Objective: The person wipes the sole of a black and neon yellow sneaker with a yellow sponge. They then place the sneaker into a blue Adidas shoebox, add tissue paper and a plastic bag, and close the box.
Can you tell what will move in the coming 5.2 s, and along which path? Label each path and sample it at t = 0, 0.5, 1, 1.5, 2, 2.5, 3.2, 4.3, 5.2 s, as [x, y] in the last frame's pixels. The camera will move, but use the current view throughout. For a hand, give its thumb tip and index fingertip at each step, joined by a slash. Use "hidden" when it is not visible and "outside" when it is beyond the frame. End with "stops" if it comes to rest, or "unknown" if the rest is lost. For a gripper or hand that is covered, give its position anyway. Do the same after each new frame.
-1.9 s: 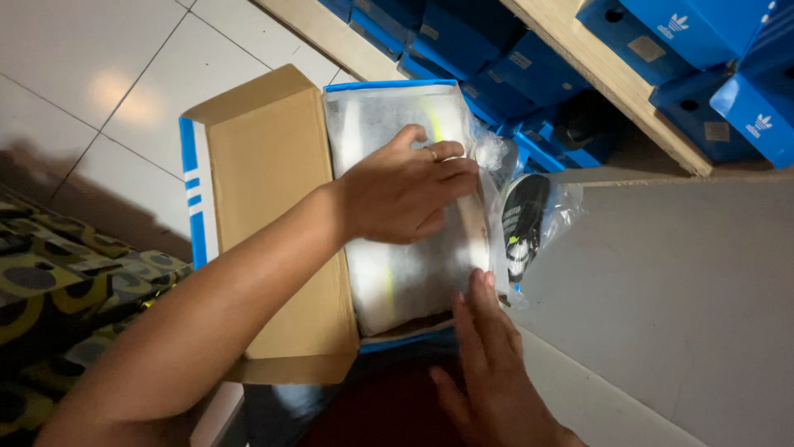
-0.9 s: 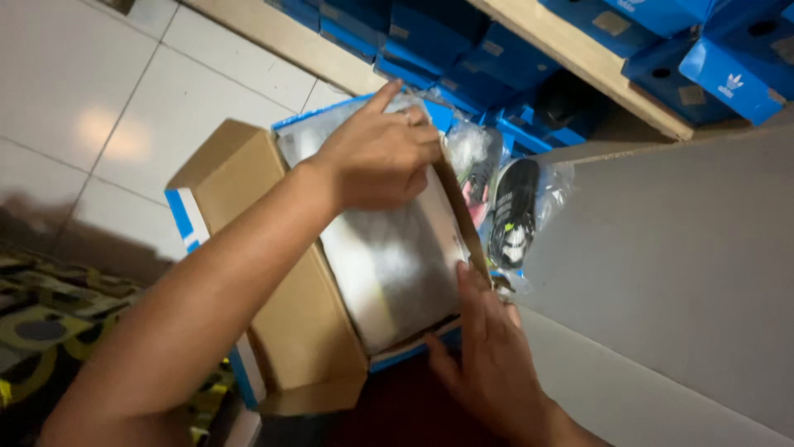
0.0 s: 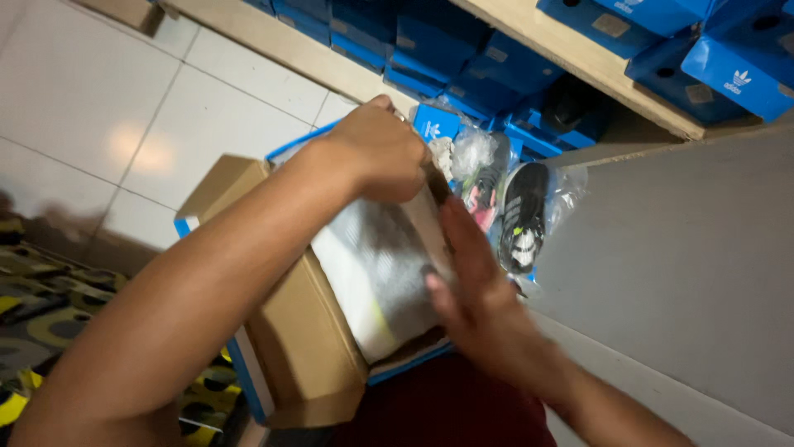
blue Adidas shoebox: [341, 267] [340, 274] [337, 278] [340, 275] [337, 280] [342, 280] [343, 285] [353, 265] [353, 265]
left hand: [402, 175]/[400, 186] [362, 158]/[381, 164] [347, 155]/[391, 151] [344, 123]/[378, 128] [383, 146]/[382, 150] [386, 149]/[377, 150] [402, 144]/[398, 131] [283, 115]/[285, 111] [336, 149]/[323, 105]
right hand: [437, 290]/[448, 223] [421, 311]/[440, 245] [422, 330]/[445, 259] [424, 330]/[445, 261] [433, 329]/[453, 260] [434, 331]/[453, 266] [490, 373]/[488, 305] [499, 292]/[477, 253] [370, 166]/[332, 123]

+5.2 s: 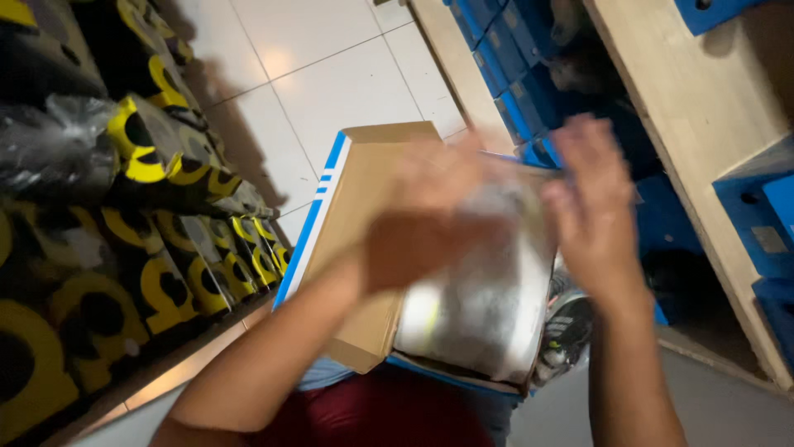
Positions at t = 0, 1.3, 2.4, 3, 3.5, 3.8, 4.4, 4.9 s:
blue Adidas shoebox: [428, 267] [449, 259] [482, 257] [501, 258] [515, 269] [510, 307] outside outside
white tissue paper sheet: [478, 283] [485, 266] hidden hidden hidden hidden hidden hidden
left hand: [519, 168]/[540, 131] [402, 232]/[422, 150] [587, 292]/[571, 261] [504, 192]/[462, 153] [510, 199]/[476, 156] [477, 253]/[482, 218] outside outside
right hand: [553, 196]/[557, 148] [518, 216]/[510, 182] [616, 186]/[603, 159] [572, 194]/[583, 167] [609, 208]/[604, 181] [576, 342]/[586, 303] outside outside

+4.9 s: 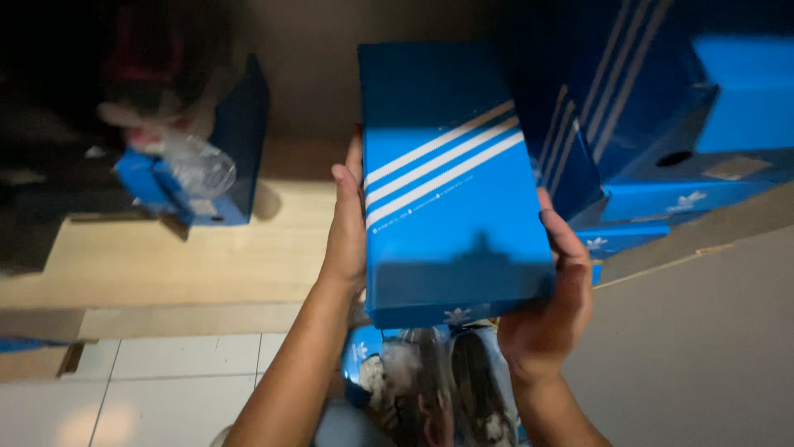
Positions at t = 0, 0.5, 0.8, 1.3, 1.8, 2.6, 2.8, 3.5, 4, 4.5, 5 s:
blue Adidas shoebox: [453, 186] [449, 151] [440, 147] [433, 157] [428, 160] [430, 262] [430, 262] hidden hidden hidden hidden
crumpled paper wad: [372, 375] [372, 375] [372, 375] [372, 375] [372, 375] [372, 375] [372, 375] [372, 375] [372, 375] [372, 375] [386, 362]
clear plastic bag: [401, 366] [401, 366] [401, 366] [401, 366] [401, 366] [401, 366] [401, 366] [401, 366] [401, 366] [401, 366] [412, 342]
left hand: [336, 177]/[360, 142] [386, 153]/[377, 130] [382, 151]/[368, 109] [405, 177]/[372, 154] [402, 177]/[373, 150] [322, 310]/[304, 276] outside outside outside outside outside
right hand: [587, 279]/[552, 223] [524, 241]/[522, 211] [492, 227]/[491, 198] [432, 96]/[467, 57] [439, 94]/[438, 101] unknown

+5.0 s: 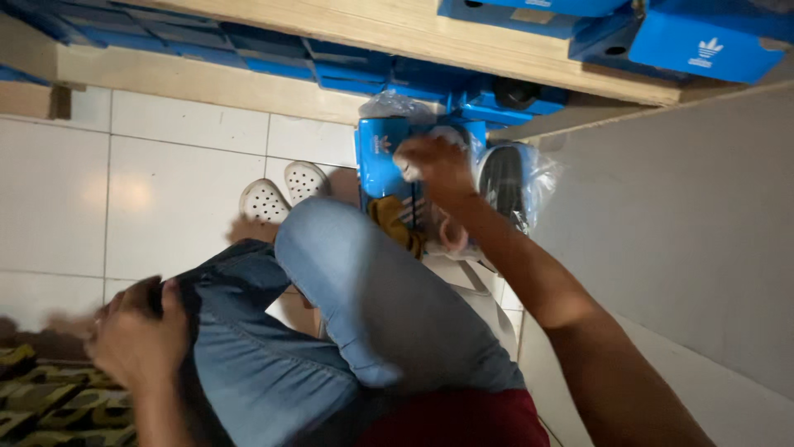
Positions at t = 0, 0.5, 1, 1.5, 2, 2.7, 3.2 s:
crumpled paper wad: [411, 161] [493, 170] [540, 150] [473, 220] [555, 200] [490, 207] [462, 232]
clear plastic bag: [447, 144] [486, 165] [528, 188] [436, 247] [353, 225] [400, 213] [397, 195]
left hand: [171, 290]/[155, 285] [188, 269]/[173, 268] [187, 269]/[176, 267] [438, 274]/[432, 228] [315, 236]/[321, 236] [333, 250]/[335, 230] [395, 261]/[392, 238]
right hand: [406, 159]/[402, 159] [496, 208]/[495, 168] [531, 176]/[532, 169] [456, 239]/[458, 214] [570, 221]/[550, 218] [497, 231]/[486, 202] [466, 253]/[467, 238]

